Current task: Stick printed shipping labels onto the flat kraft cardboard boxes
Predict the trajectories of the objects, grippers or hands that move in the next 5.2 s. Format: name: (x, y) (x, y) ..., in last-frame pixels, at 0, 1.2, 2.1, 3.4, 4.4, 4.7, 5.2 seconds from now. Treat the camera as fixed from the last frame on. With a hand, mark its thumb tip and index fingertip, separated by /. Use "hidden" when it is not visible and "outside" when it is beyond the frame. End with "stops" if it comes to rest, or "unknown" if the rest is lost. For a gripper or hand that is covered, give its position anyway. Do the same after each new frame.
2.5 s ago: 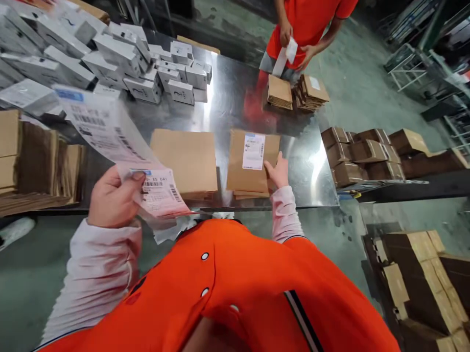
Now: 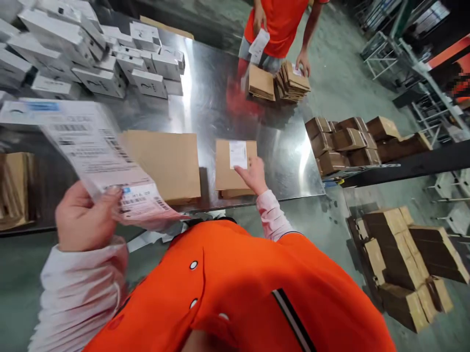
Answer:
strip of printed shipping labels: hidden (161, 190) (113, 161) (156, 190) (117, 160) (146, 187) (154, 217)
flat kraft cardboard box: (236, 165) (225, 163) hidden hidden hidden hidden hidden
flat kraft cardboard box: (162, 165) (162, 165) (228, 158) (230, 169) (230, 169) hidden hidden
flat kraft cardboard box: hidden hidden (165, 173) (165, 173) (194, 162) (234, 174) (238, 172)
right hand: (231, 168)/(241, 153) (160, 132)/(171, 122) (239, 159)/(243, 150) (154, 136)/(168, 138) (206, 165)/(212, 152) (204, 181)/(213, 163) (156, 198)/(152, 199)

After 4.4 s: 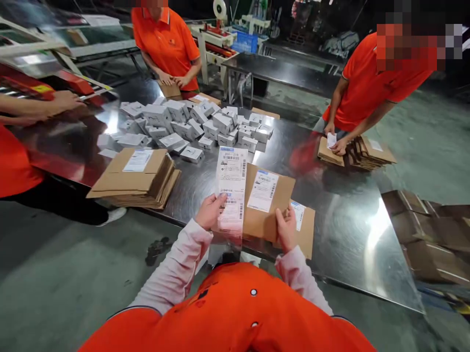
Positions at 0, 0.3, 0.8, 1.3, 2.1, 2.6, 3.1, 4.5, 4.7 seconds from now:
strip of printed shipping labels: (231, 191) (242, 214) (237, 238) (239, 220) (233, 213) (229, 208) (225, 212) (234, 214) (232, 213)
flat kraft cardboard box: (265, 203) (295, 226) (297, 224) (297, 224) (297, 224) (297, 224) hidden hidden hidden
flat kraft cardboard box: hidden (232, 205) (232, 205) (232, 205) (232, 205) (232, 205) hidden (291, 214) (291, 214)
left hand: (228, 193)/(228, 200) (235, 222)/(231, 221) (240, 228)/(238, 230) (244, 232)/(241, 226) unknown
right hand: (279, 210)/(283, 200) (275, 223)/(282, 210) (244, 225)/(240, 224) (248, 190)/(250, 190) (242, 192)/(244, 181) (256, 199)/(259, 194) unknown

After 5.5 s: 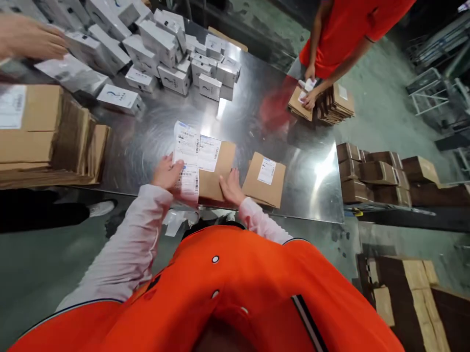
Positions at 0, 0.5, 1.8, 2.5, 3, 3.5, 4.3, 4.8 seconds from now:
strip of printed shipping labels: (193, 174) (189, 170) (188, 209) (186, 181) (193, 168) (204, 158) (201, 196) (198, 187)
flat kraft cardboard box: (209, 169) (264, 178) (264, 175) (264, 175) (264, 175) hidden hidden hidden
flat kraft cardboard box: hidden (204, 169) (204, 169) (203, 172) (206, 173) (259, 175) (265, 176) (265, 176)
right hand: (219, 175)/(232, 167) (248, 183)/(257, 173) (204, 141)/(209, 129) (224, 184)/(227, 175) (217, 184)/(223, 173) (268, 175)/(281, 168) (203, 178)/(205, 178) (209, 145)/(213, 145)

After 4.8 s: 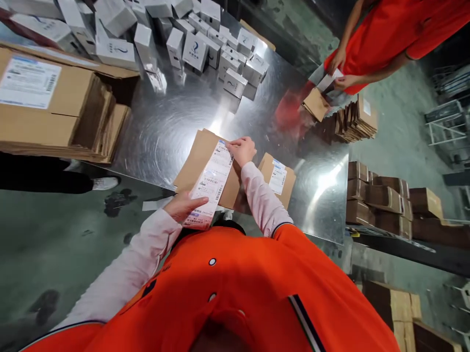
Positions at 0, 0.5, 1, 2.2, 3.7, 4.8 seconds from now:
strip of printed shipping labels: (210, 185) (178, 201) (199, 156) (213, 186) (208, 166) (208, 183)
flat kraft cardboard box: (206, 167) (206, 167) (233, 172) (275, 181) hidden hidden
flat kraft cardboard box: hidden hidden hidden (205, 166) (273, 184) (276, 183)
left hand: (212, 201)/(210, 198) (175, 199)/(170, 194) (204, 169)/(201, 168) (217, 207)/(215, 199) (212, 175)/(207, 174) (209, 201)/(208, 195)
right hand: (227, 144)/(230, 144) (197, 177)/(199, 161) (244, 181)/(251, 173) (224, 157)/(227, 158) (275, 188)/(285, 182) (228, 144)/(230, 145)

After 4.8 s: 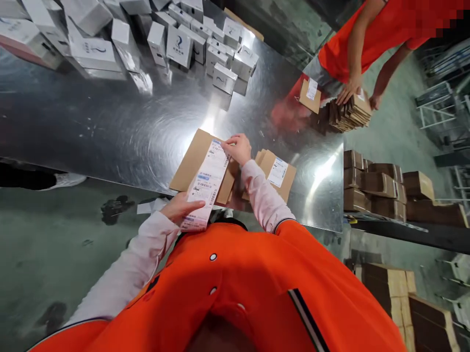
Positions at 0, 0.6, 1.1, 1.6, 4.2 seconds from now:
strip of printed shipping labels: (206, 185) (172, 200) (194, 158) (229, 183) (216, 207)
flat kraft cardboard box: (202, 165) (202, 165) (211, 166) (209, 167) (276, 181)
left hand: (208, 204)/(207, 197) (177, 219)/(172, 217) (191, 161)/(189, 163) (229, 193)/(220, 190) unknown
right hand: (223, 143)/(225, 144) (197, 165)/(199, 147) (227, 180)/(237, 171) (243, 192)/(249, 180) (215, 200)/(213, 188)

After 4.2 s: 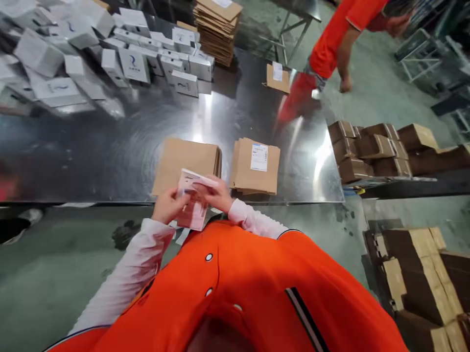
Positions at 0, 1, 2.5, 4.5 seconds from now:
strip of printed shipping labels: (194, 198) (182, 180) (186, 184) (153, 154)
flat kraft cardboard box: hidden hidden (188, 160) (255, 160)
right hand: (190, 191)/(187, 181) (190, 140)/(196, 134) (189, 195)/(189, 194) (260, 165)/(270, 154)

